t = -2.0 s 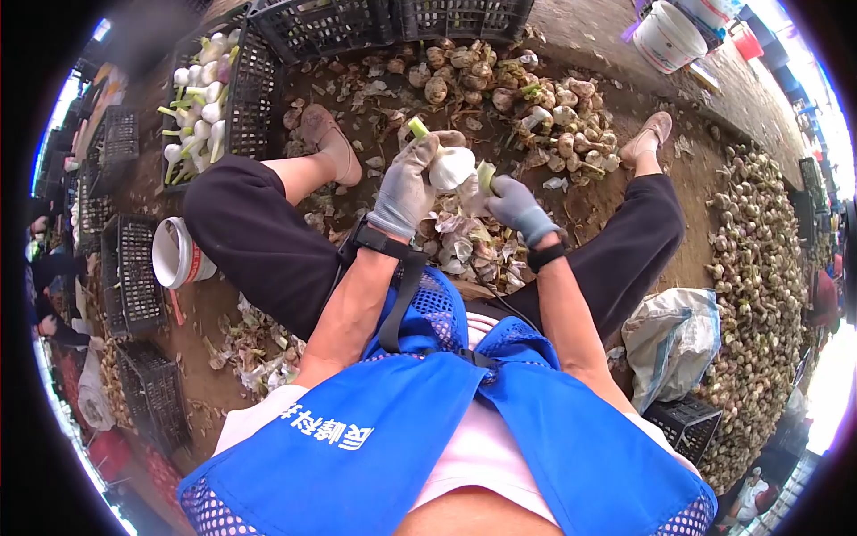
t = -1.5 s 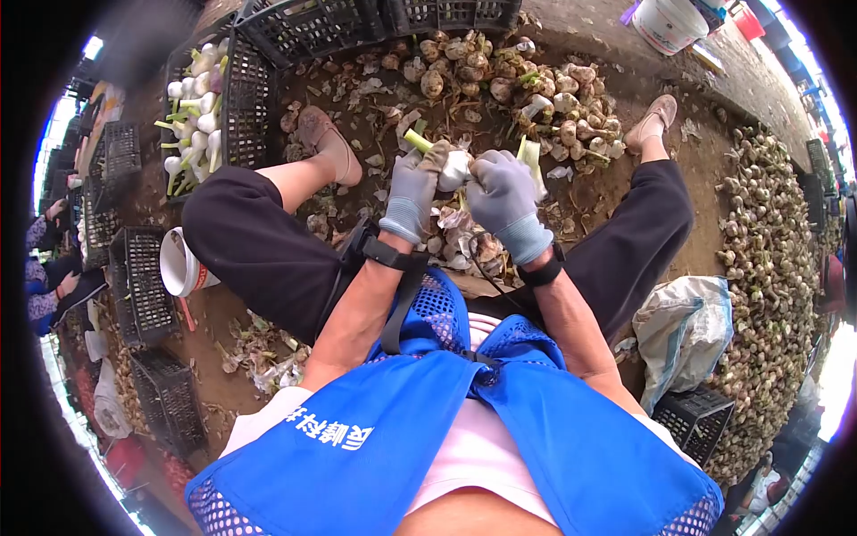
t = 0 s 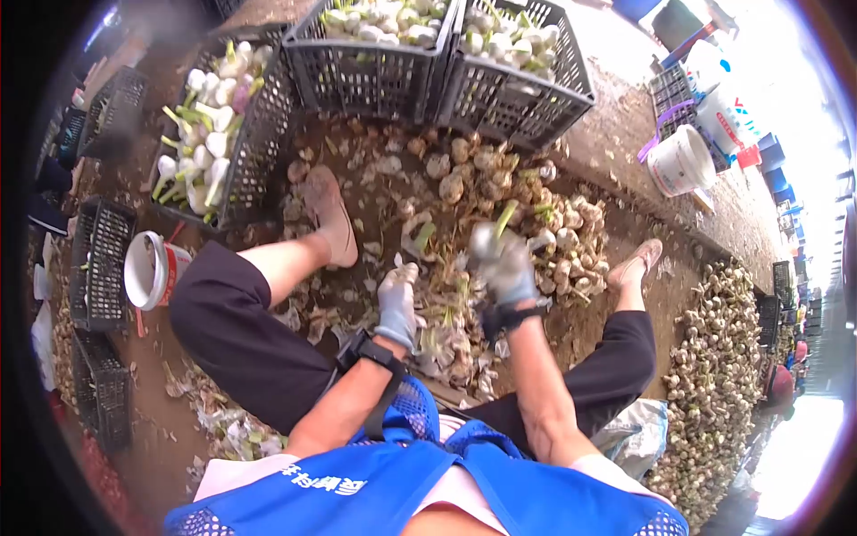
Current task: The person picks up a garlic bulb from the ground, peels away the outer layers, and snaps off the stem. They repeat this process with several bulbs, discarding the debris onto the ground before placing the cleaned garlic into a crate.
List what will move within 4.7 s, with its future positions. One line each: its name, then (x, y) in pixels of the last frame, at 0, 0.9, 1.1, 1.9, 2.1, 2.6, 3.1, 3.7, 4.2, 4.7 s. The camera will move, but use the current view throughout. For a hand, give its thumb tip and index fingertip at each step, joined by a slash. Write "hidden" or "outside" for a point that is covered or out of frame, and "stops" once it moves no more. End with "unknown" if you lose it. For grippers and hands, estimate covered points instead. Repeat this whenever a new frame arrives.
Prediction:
small garlic bulb with green stem: hidden (459, 269) (479, 287) (497, 302) (497, 302) (495, 302) (465, 299) (483, 302) (476, 315) (462, 302)
left hand: (411, 266)/(415, 270) (447, 273)/(460, 262) (474, 292)/(477, 267) (498, 313)/(500, 282) (499, 312)/(502, 282) (495, 306)/(497, 280) (445, 281)/(465, 291) (495, 317)/(481, 277) (480, 304)/(490, 301) (458, 285)/(472, 285)
right hand: (499, 231)/(486, 229) (489, 261)/(478, 250) (511, 282)/(498, 275) (526, 299)/(519, 295) (525, 299)/(519, 295) (524, 310)/(519, 299) (491, 305)/(483, 302) (501, 322)/(492, 314) (492, 324)/(484, 316) (500, 311)/(493, 301)

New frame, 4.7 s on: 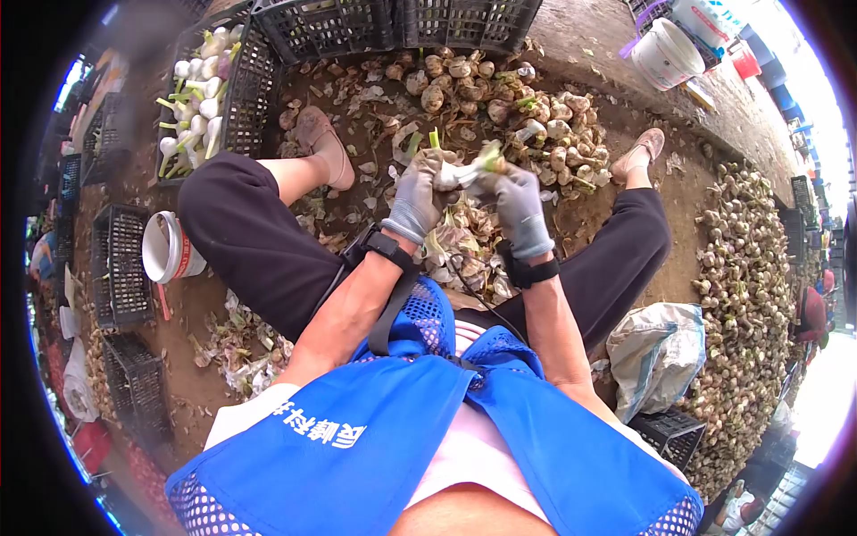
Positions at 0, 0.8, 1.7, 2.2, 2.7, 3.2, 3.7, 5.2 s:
small garlic bulb with green stem: (443, 174) (457, 190) (452, 186) (453, 189) (455, 183) (453, 177) (450, 176) hidden
left hand: (435, 156)/(451, 157) (457, 166)/(462, 167) (450, 161)/(452, 158) (450, 167)/(453, 163) (462, 169)/(459, 168) (447, 161)/(456, 155) (441, 154)/(456, 148) (408, 176)/(416, 176)
right hand: (483, 177)/(474, 168) (481, 182)/(473, 178) (485, 180)/(476, 174) (476, 180)/(470, 179) (466, 185)/(466, 176) (464, 195)/(463, 187) (467, 189)/(471, 177) (429, 95)/(429, 78)

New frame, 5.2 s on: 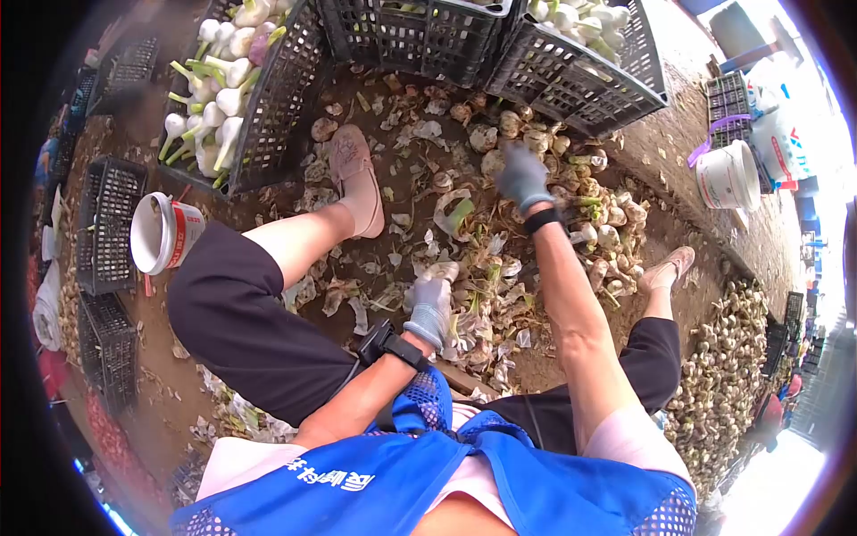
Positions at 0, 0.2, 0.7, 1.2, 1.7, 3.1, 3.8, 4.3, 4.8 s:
large garlic bulb with thick green stem: (491, 163) (491, 163) (491, 163) (436, 240) (443, 263) (496, 297) stops
left hand: (451, 267)/(460, 268) (453, 267)/(462, 268) (440, 256)/(449, 259) (402, 253)/(405, 255) (433, 242)/(449, 237) (503, 296)/(511, 286) (517, 325)/(528, 304) (519, 324)/(526, 302) (515, 311)/(519, 295)
right hand: (497, 167)/(502, 143) (486, 162)/(499, 147) (497, 240)/(500, 228) (424, 255)/(428, 229) (459, 254)/(452, 246) (536, 307)/(524, 303) (522, 315)/(518, 305) (541, 312)/(529, 314) (525, 324)/(521, 313)

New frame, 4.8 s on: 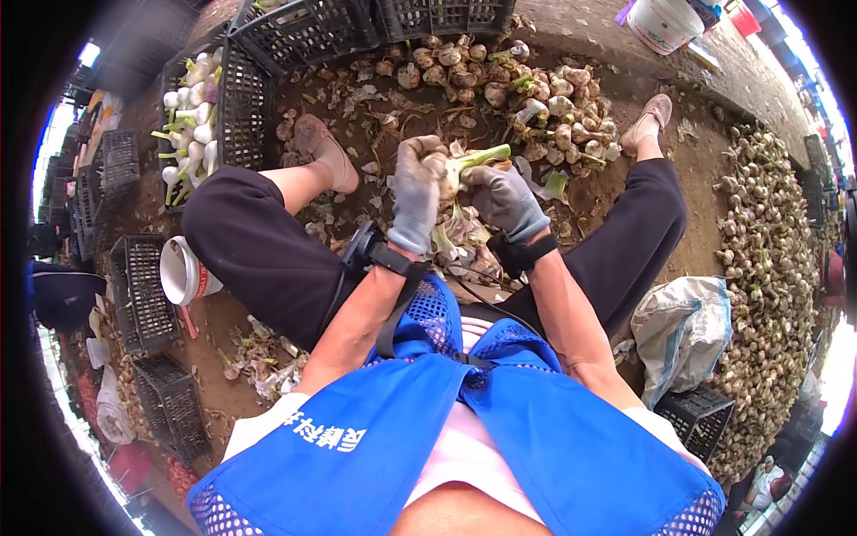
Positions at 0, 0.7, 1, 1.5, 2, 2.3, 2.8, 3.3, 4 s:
large garlic bulb with thick green stem: (442, 177) (433, 170) (440, 168) (452, 175) (451, 192) (428, 174) (438, 176) (416, 166) (434, 161)
left hand: (438, 155)/(440, 144) (408, 148)/(432, 149) (434, 150)/(431, 140) (472, 166)/(464, 154) (437, 159)/(469, 159) (416, 150)/(434, 145) (413, 144)/(441, 146) (396, 150)/(414, 137) (413, 147)/(429, 137)
right hand: (469, 175)/(462, 168) (473, 186)/(465, 163) (477, 182)/(470, 169) (495, 196)/(483, 179) (504, 174)/(499, 172) (505, 199)/(500, 178) (463, 207)/(464, 209) (461, 178)/(456, 147) (477, 161)/(475, 150)

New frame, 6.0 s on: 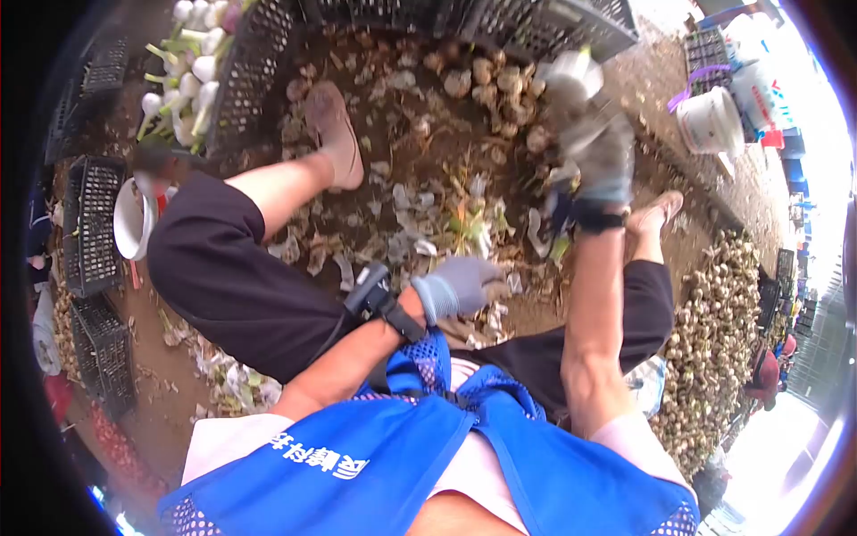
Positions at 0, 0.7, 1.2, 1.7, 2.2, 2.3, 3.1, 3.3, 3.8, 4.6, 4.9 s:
medium garlic bulb with long green stem: hidden (481, 200) (503, 233) (517, 255) (516, 246) (515, 245) (520, 252) (511, 251) (498, 267) (493, 231) (499, 245)
left hand: (504, 290)/(496, 280) (437, 207)/(443, 207) (487, 226)/(490, 219) (524, 258)/(517, 238) (530, 258)/(520, 227) (530, 258)/(523, 225) (532, 274)/(526, 239) (533, 276)/(521, 240) (490, 223)/(516, 252) (491, 224)/(493, 212) (516, 249)/(517, 227)
right hand: (612, 104)/(594, 84) (480, 201)/(475, 202) (538, 246)/(533, 226) (538, 253)/(528, 247) (535, 254)/(527, 248) (533, 250)/(529, 244) (537, 257)/(535, 236) (523, 261)/(522, 247) (539, 290)/(526, 252) (569, 271)/(569, 247) (513, 253)/(508, 243)

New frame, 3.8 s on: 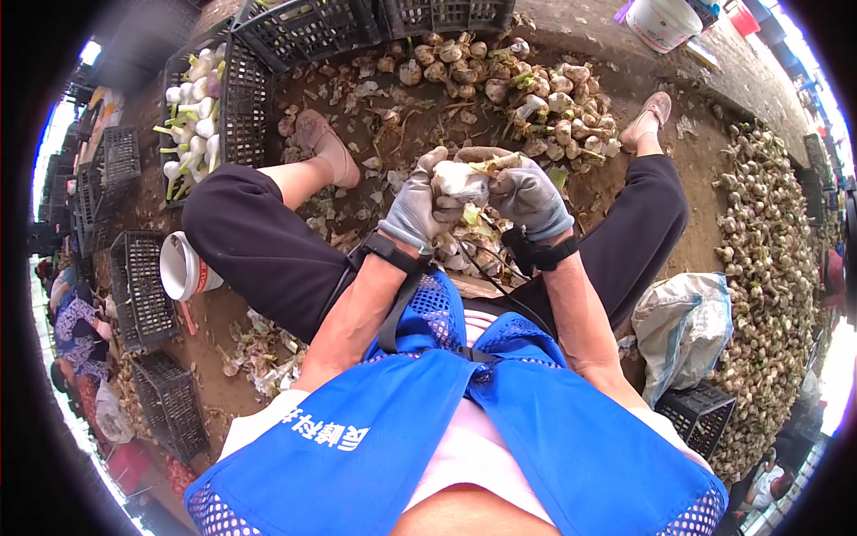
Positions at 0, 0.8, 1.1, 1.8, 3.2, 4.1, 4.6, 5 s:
medium garlic bulb with long green stem: (453, 180) (447, 158) (453, 165) (454, 156) (447, 166) (441, 162) (440, 158) (453, 157)
left hand: (435, 148)/(468, 164) (440, 151)/(442, 142) (458, 156)/(456, 140) (434, 142)/(455, 138) (436, 146)/(452, 141) (444, 144)/(446, 140) (419, 138)/(439, 133) (447, 146)/(457, 141)
right hand: (495, 185)/(468, 155) (528, 164)/(520, 145) (476, 173)/(469, 166) (485, 172)/(479, 162) (477, 157)/(466, 152) (454, 178)/(456, 179) (485, 163)/(474, 157) (474, 119)/(455, 128)

